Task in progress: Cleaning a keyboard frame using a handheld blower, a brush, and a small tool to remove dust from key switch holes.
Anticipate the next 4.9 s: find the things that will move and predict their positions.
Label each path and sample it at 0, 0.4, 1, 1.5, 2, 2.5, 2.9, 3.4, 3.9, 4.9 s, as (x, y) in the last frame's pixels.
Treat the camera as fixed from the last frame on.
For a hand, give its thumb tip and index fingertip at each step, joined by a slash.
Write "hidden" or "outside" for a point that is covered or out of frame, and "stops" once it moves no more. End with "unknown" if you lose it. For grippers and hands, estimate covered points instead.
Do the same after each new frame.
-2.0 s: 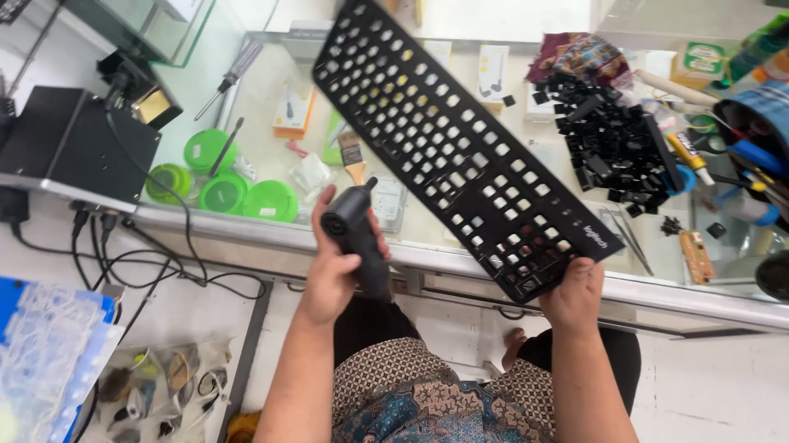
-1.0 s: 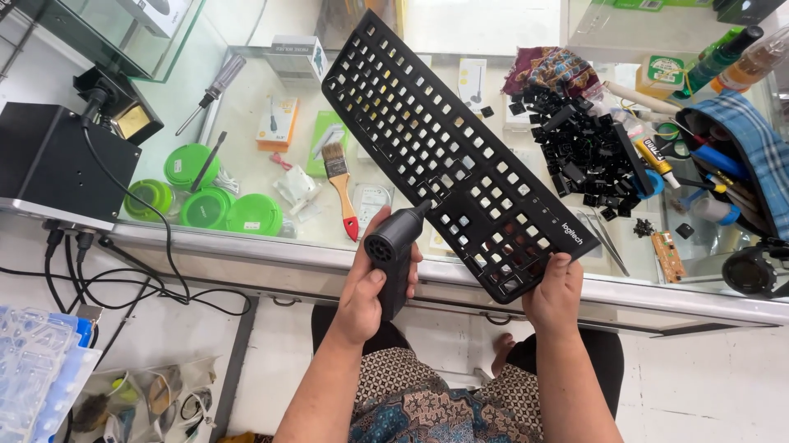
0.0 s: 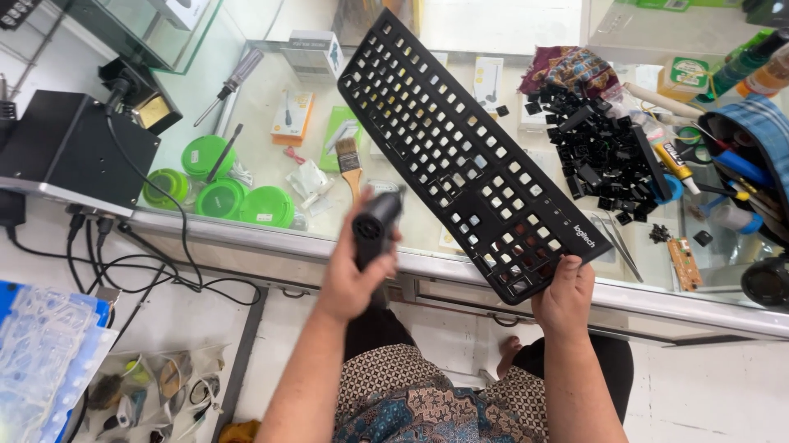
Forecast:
black Logitech keyboard frame: (460, 160) (455, 158) (464, 144) (459, 185) (431, 170) (417, 158) stops
black handheld air blower: (374, 236) (218, 161) (207, 163) stops
wooden paintbrush with red tip: (351, 174) (351, 174) (351, 174) (345, 180) (332, 167) (312, 173) (319, 170) (432, 245) (426, 237) (347, 210)
left hand: (391, 260)/(367, 191) (240, 166)/(208, 134) (232, 173)/(198, 131) (364, 217)/(356, 189) (337, 193)/(355, 174) (317, 211)/(329, 184) (309, 188)/(315, 168) (432, 286)/(446, 269) (424, 275)/(424, 288) (346, 244)/(337, 240)
right hand: (583, 253)/(547, 223) (580, 249)/(546, 220) (605, 250)/(569, 211) (496, 301)/(500, 269) (459, 286)/(444, 262) (428, 315)/(415, 296) (479, 336)/(487, 312) (446, 308)/(471, 219) (450, 308)/(469, 220) (514, 291)/(508, 294)

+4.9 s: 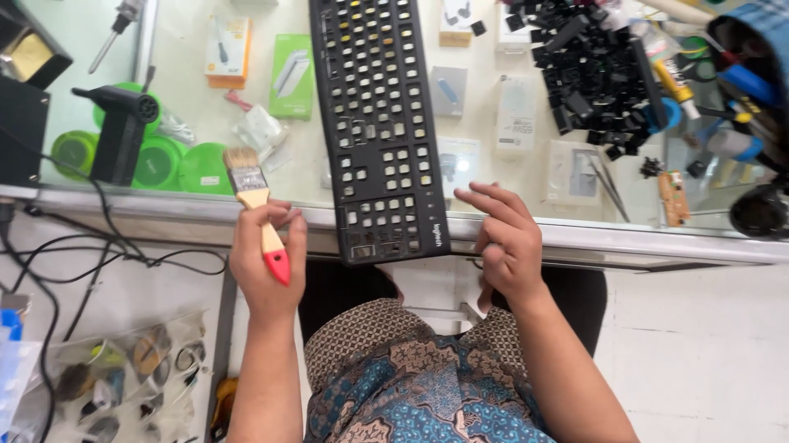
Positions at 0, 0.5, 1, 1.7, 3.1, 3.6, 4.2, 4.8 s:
black Logitech keyboard frame: (377, 103) (374, 104) (291, 64) (288, 59) (346, 74) (372, 160) (350, 157) (377, 155)
wooden paintbrush with red tip: (258, 209) (334, 229) (250, 187) (237, 150) (241, 159) (231, 159) (233, 156) (213, 146)
left hand: (295, 219)/(283, 215) (378, 268)/(354, 238) (280, 212)/(263, 192) (265, 164)/(246, 147) (261, 178)/(259, 155) (274, 178)/(260, 163) (262, 169)/(246, 149) (247, 152)/(226, 137)
right hand: (490, 259)/(483, 256) (431, 245)/(438, 205) (329, 199)/(347, 165) (444, 312)/(430, 312) (359, 218)/(380, 122) (487, 267)/(451, 188) (485, 222)/(433, 169) (469, 219)/(471, 161)

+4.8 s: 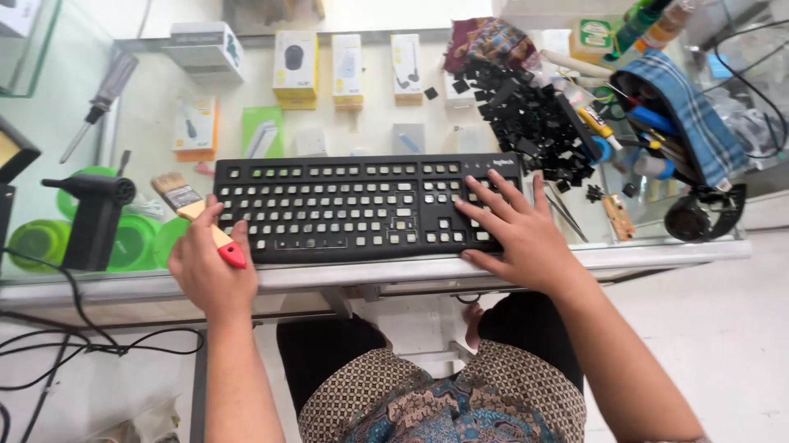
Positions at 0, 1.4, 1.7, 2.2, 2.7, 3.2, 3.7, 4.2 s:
green spray bottle with black cap: (636, 25) (661, 5) (616, 207) (578, 267) (602, 266) (561, 221) (527, 196) (519, 197)
right hand: (461, 254)/(455, 202) outside (665, 176)/(654, 138) (593, 245)/(576, 247) (643, 240)/(594, 263) (547, 230)/(554, 206) (520, 207)/(512, 192) (515, 200)/(503, 195)

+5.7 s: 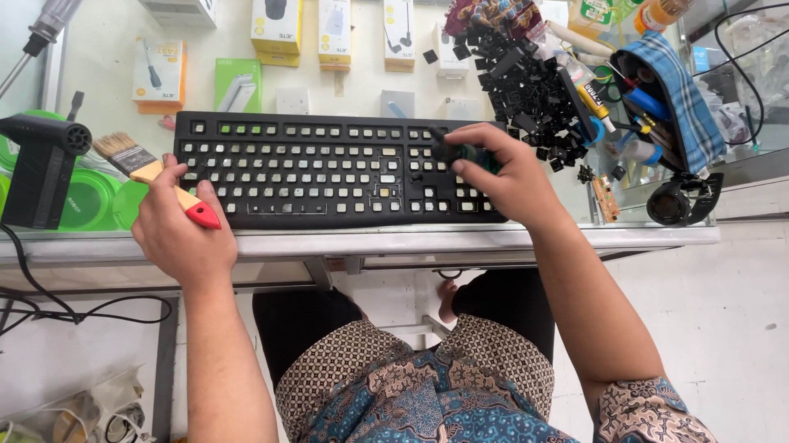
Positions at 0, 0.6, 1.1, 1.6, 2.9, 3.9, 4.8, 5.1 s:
green spray bottle with black cap: (469, 153) (460, 148) (413, 149) (401, 133) (341, 172) (250, 117) (237, 112) (238, 116)
right hand: (458, 166)/(448, 142) (450, 161)/(439, 141) (406, 157)/(393, 141) (396, 153)/(382, 139) (334, 201)/(312, 199) (235, 130)/(215, 118) (230, 141)/(205, 139) (222, 132)/(198, 120)

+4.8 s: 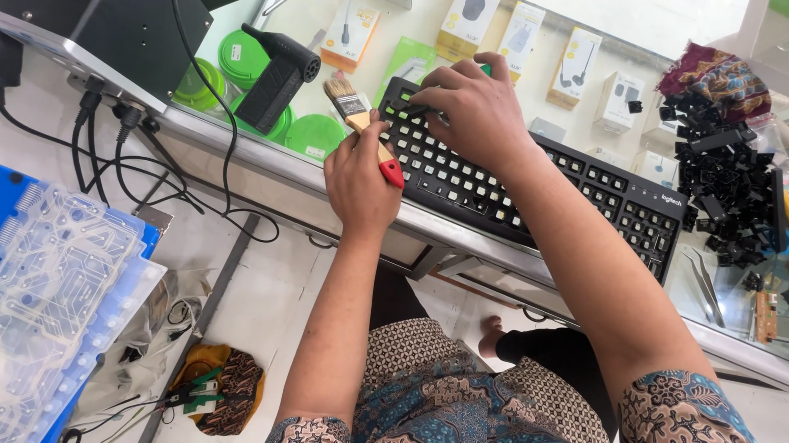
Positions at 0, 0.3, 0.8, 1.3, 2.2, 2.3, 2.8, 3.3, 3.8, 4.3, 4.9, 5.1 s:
wooden paintbrush with red tip: (364, 127) (363, 128) (335, 139) (336, 139) (350, 134) (351, 132) (351, 136) (358, 144) (552, 221) (577, 211) (596, 217) (616, 241)
green spray bottle with black cap: (441, 91) (445, 95) (443, 147) (431, 153) (657, 89) (650, 74) (616, 70) stops
left hand: (386, 149)/(387, 126) (386, 149)/(386, 126) (351, 153)/(369, 139) (354, 151)/(370, 141) (373, 150)/(374, 136) (375, 148)/(376, 137) (370, 148)/(375, 140) (379, 154)/(371, 139) (569, 219)/(577, 205) (595, 217)/(601, 221) (627, 221)/(565, 239) (644, 247)/(598, 250)
right hand: (432, 115)/(414, 105) (438, 105)/(422, 87) (431, 166)/(416, 150) (421, 168)/(410, 146) (712, 49)/(731, 23) (694, 40)/(735, 17) (628, 61)/(671, 14) (755, 213)/(786, 174) (602, 282)/(719, 235) (604, 275)/(736, 238) (607, 274)/(711, 226) (609, 273)/(716, 226)

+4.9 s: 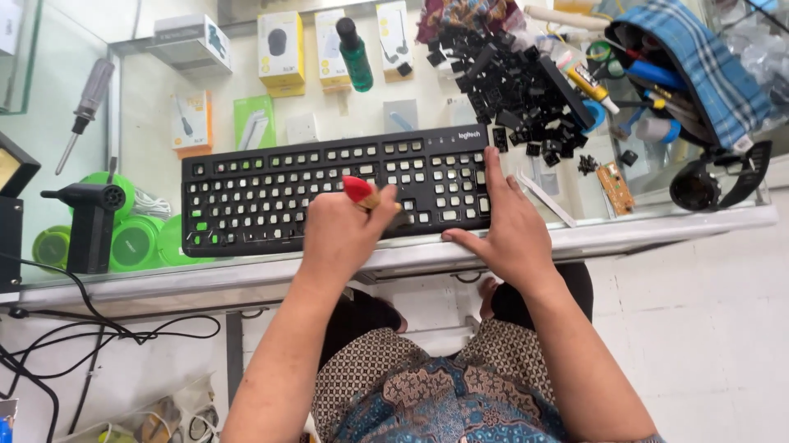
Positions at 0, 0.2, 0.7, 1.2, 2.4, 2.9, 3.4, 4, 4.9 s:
wooden paintbrush with red tip: (376, 202) (411, 211) (396, 212) (425, 185) (459, 160) (458, 182) (432, 131) (443, 165) (446, 187)
left hand: (399, 193)/(368, 233) (431, 206)/(406, 225) (411, 200)/(393, 217) (450, 183)/(447, 186) (473, 152)/(467, 165) (481, 182)/(463, 203) (445, 130)/(417, 153) (457, 157)/(433, 173) (459, 210)/(447, 207)
right hand: (438, 236)/(495, 149) (439, 234)/(499, 148) (441, 239)/(499, 148) (442, 238)/(502, 146) (443, 240)/(533, 146) (444, 241)/(533, 144) (441, 239)/(532, 143) (442, 240)/(527, 145) (444, 239)/(521, 143)

